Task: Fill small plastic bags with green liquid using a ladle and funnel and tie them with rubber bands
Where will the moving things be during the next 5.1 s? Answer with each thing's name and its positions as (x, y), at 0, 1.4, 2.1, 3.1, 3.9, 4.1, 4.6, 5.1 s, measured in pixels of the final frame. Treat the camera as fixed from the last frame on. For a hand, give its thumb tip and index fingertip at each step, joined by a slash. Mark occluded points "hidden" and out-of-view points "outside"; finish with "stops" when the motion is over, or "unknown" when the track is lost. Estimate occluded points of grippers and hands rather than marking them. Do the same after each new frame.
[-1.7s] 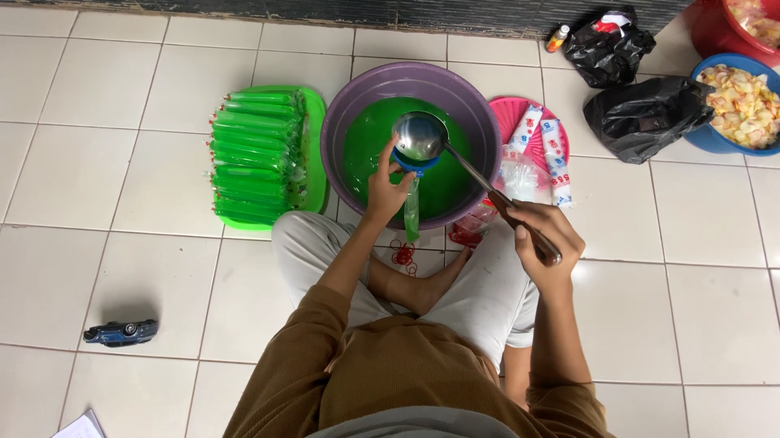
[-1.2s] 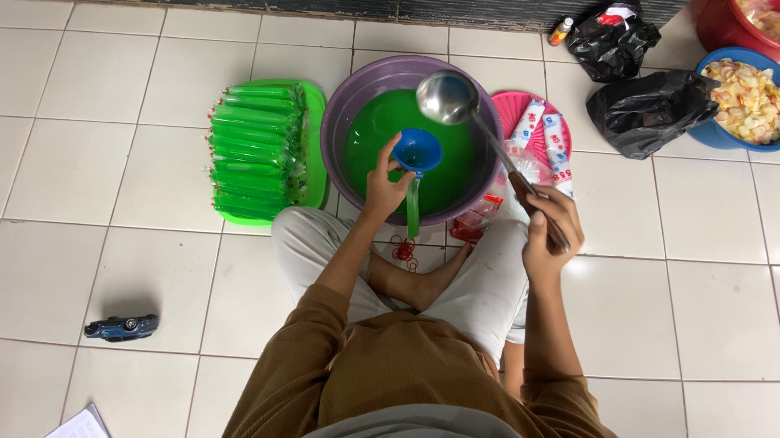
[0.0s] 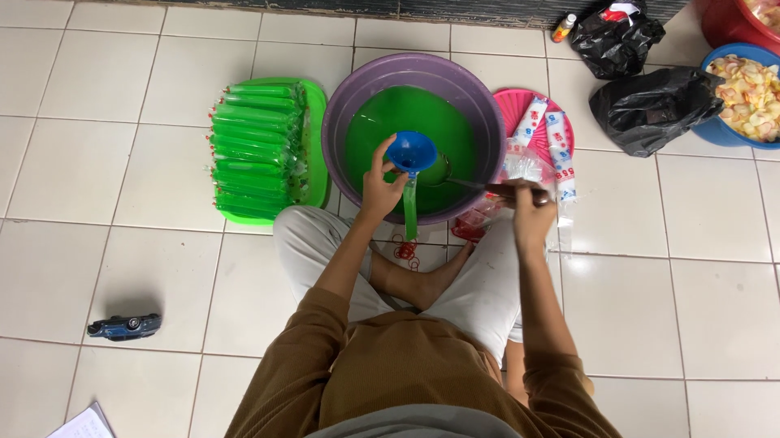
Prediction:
metal ladle with wooden handle: (481, 186) (493, 165) (512, 154) (439, 155) (497, 163) (531, 149) (547, 166) (551, 166)
blue plastic funnel: (412, 153) (407, 167) (410, 158) (410, 158) (445, 158) (473, 158) (500, 166) (489, 186)
narrow plastic bag of green liquid: (411, 211) (409, 214) (409, 213) (410, 212) (434, 209) (458, 207) hidden hidden
left hand: (406, 174)/(392, 137) (418, 177)/(389, 137) (417, 178)/(391, 139) (417, 179)/(392, 140) (451, 183)/(429, 139) (468, 186)/(457, 140) (476, 187)/(485, 151) (465, 197)/(470, 153)
right hand: (511, 178)/(505, 183) (557, 172)/(540, 181) (582, 157)/(561, 169) (446, 178)/(443, 174) (504, 199)/(499, 196) (566, 188)/(560, 187) (571, 193)/(565, 203) (532, 187)/(544, 175)

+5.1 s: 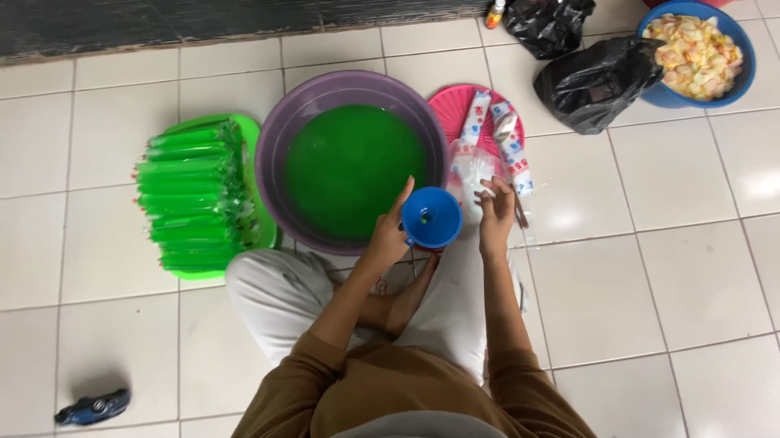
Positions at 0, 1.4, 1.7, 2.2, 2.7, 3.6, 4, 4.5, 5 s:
blue plastic funnel: (430, 218) (502, 125) (488, 132) stops
narrow plastic bag of green liquid: hidden (434, 208) (434, 208) (405, 236) (379, 275) (367, 281) (374, 285) (337, 274) (333, 281)
left hand: (416, 223)/(409, 182) (439, 203)/(433, 201) (443, 205)/(433, 209) (422, 223)/(412, 214) (405, 264)/(399, 248) (378, 260)/(378, 260) (375, 278)/(370, 274) (334, 269)/(334, 275) (329, 273)/(329, 279)
right hand: (485, 195)/(496, 181) (499, 143)/(500, 142) (491, 163)/(495, 150) (423, 226)/(422, 218) (387, 256)/(389, 247) (367, 261)/(367, 256) (384, 262)/(375, 259) (378, 262)/(386, 259) (367, 276)/(363, 264)

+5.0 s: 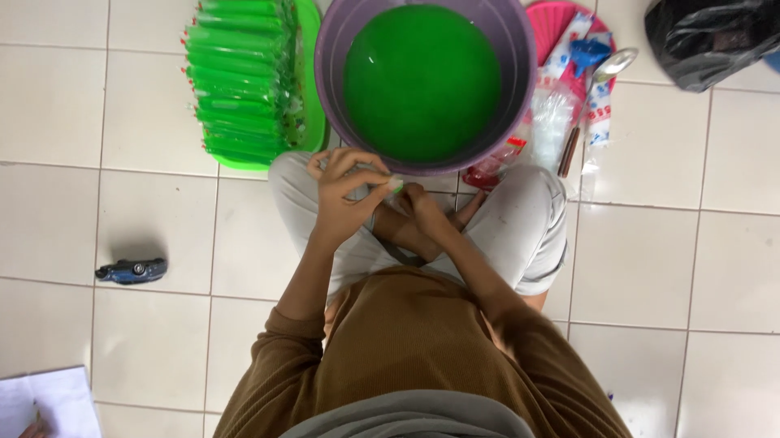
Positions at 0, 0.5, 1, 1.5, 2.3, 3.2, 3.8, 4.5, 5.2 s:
narrow plastic bag of green liquid: (396, 186) (429, 204) (440, 199) (460, 158) (542, 191) (456, 167) (418, 124) (406, 148) (419, 170)
red rubber band: hidden (449, 183) (476, 153) (503, 137) (528, 213) (470, 157) (422, 142) (416, 141) (436, 159)
left hand: (393, 177)/(392, 184) (440, 191)/(435, 194) (469, 168)/(459, 166) (494, 129)/(490, 128) (583, 197)/(567, 197) (469, 163)/(463, 165) (424, 117)/(420, 118) (413, 130)/(409, 136) (435, 157)/(422, 153)
right hand: (406, 200)/(404, 187) (444, 171)/(445, 170) (512, 149)/(509, 162) (551, 163)/(528, 180) (579, 193)/(558, 212) (486, 163)/(470, 174) (417, 165)/(414, 172) (427, 159)/(420, 136) (427, 167)/(431, 163)

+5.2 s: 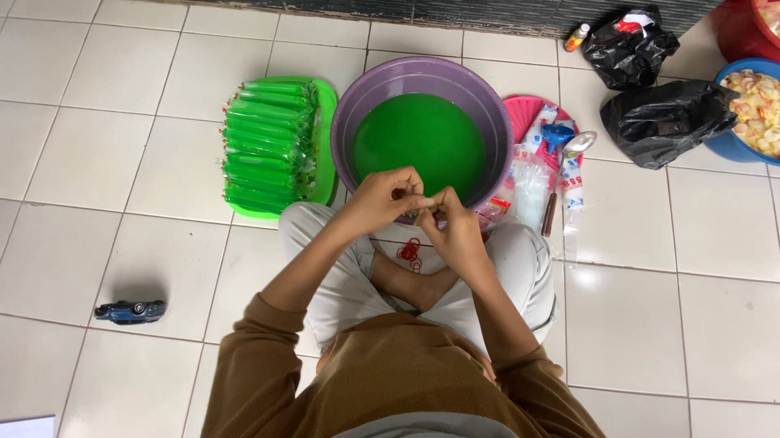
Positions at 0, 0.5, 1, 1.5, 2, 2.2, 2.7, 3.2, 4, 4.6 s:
narrow plastic bag of green liquid: (417, 213) (426, 209) (444, 199) (435, 205) (434, 230) (438, 234) (406, 198) (415, 202) (406, 236) (427, 229)
red rubber band: (431, 204) (427, 201) (452, 182) (448, 190) (444, 206) (437, 202) (424, 183) (421, 188) (422, 209) (446, 218)
left hand: (430, 201)/(420, 198) (431, 200)/(428, 200) (436, 187)/(438, 188) (443, 188)/(445, 188) (446, 208)/(438, 198) (440, 201)/(433, 196) (426, 187)/(421, 175) (415, 186)/(418, 182) (417, 201)/(424, 209) (432, 220)/(443, 223)
right hand: (424, 213)/(427, 209) (433, 206)/(428, 193) (455, 188)/(465, 170) (448, 182)/(458, 155) (437, 207)/(450, 187) (434, 205)/(440, 193) (450, 185)/(434, 161) (436, 191)/(434, 174) (423, 208)/(445, 212) (451, 181)/(460, 214)

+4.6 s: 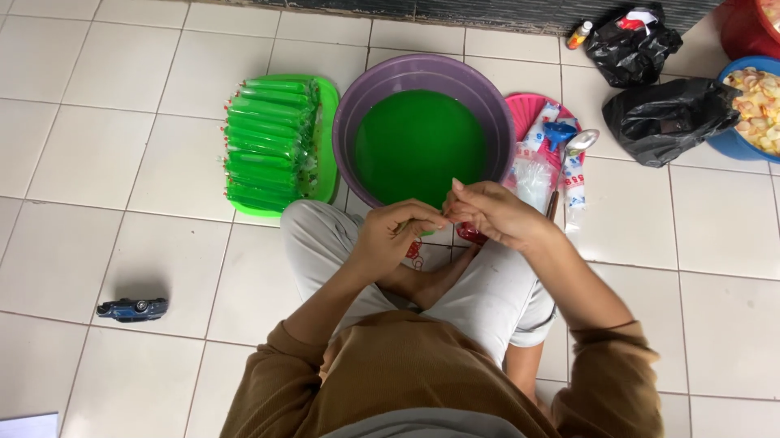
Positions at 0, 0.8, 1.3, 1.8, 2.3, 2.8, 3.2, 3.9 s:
narrow plastic bag of green liquid: (428, 227) (404, 225) (406, 215) (408, 225) (350, 218) (316, 177) (310, 162) (314, 169)
red rubber band: (446, 217) (420, 213) (415, 209) (410, 206) (321, 189) hidden hidden hidden
left hand: (433, 219)/(443, 221) (414, 212)/(413, 199) (417, 213)/(406, 194) (414, 216)/(403, 190) (326, 198)/(311, 182) (318, 187)/(313, 178) (316, 173)/(315, 175) (339, 211)/(337, 191)
right hand: (451, 180)/(460, 213) (428, 214)/(423, 212) (419, 196)/(417, 206) (425, 208)/(422, 186) (360, 248)/(359, 229) (313, 203)/(318, 194) (306, 188)/(310, 184) (356, 225)/(357, 216)

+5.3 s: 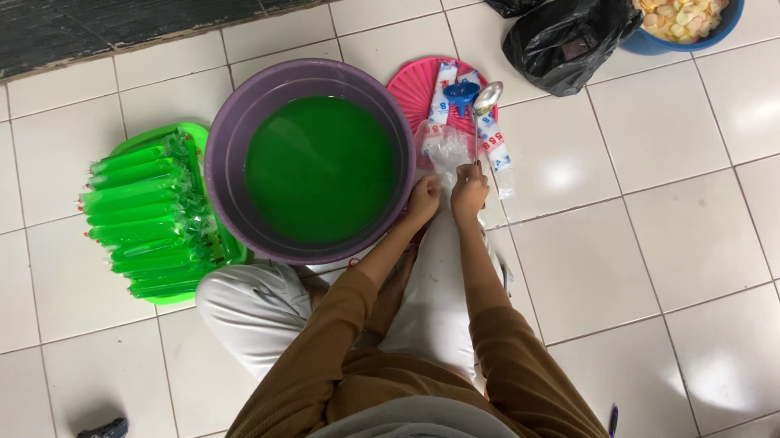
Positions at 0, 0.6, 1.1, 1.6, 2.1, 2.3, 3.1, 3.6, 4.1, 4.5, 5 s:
blue plastic funnel: (461, 94) (461, 94) (461, 94) (461, 94) (461, 94) (461, 94) (397, 128) (225, 271) (195, 297) (226, 274) (233, 232)
empty clear plastic bag: (446, 183) (449, 186) (438, 192) (382, 234) (377, 246) (386, 245) (361, 227) (265, 285) (231, 333) (252, 305) (258, 267)
left hand: (439, 186)/(438, 173) (457, 178)/(455, 175) (440, 191)/(440, 190) (386, 229)/(393, 227) (390, 244)/(387, 243) (403, 245)/(395, 245) (375, 230)/(370, 234) (273, 275)/(269, 272) (222, 300)/(146, 293) (242, 283)/(207, 270) (254, 240)/(213, 221)
right hand: (457, 170)/(459, 170) (479, 188)/(481, 184) (472, 177)/(484, 177) (489, 172)/(504, 173) (476, 161)/(492, 159) (464, 117)/(476, 106) (413, 154)/(417, 151) (260, 281)/(254, 280) (220, 303)/(208, 308) (424, 179)/(423, 164) (495, 178)/(515, 170)

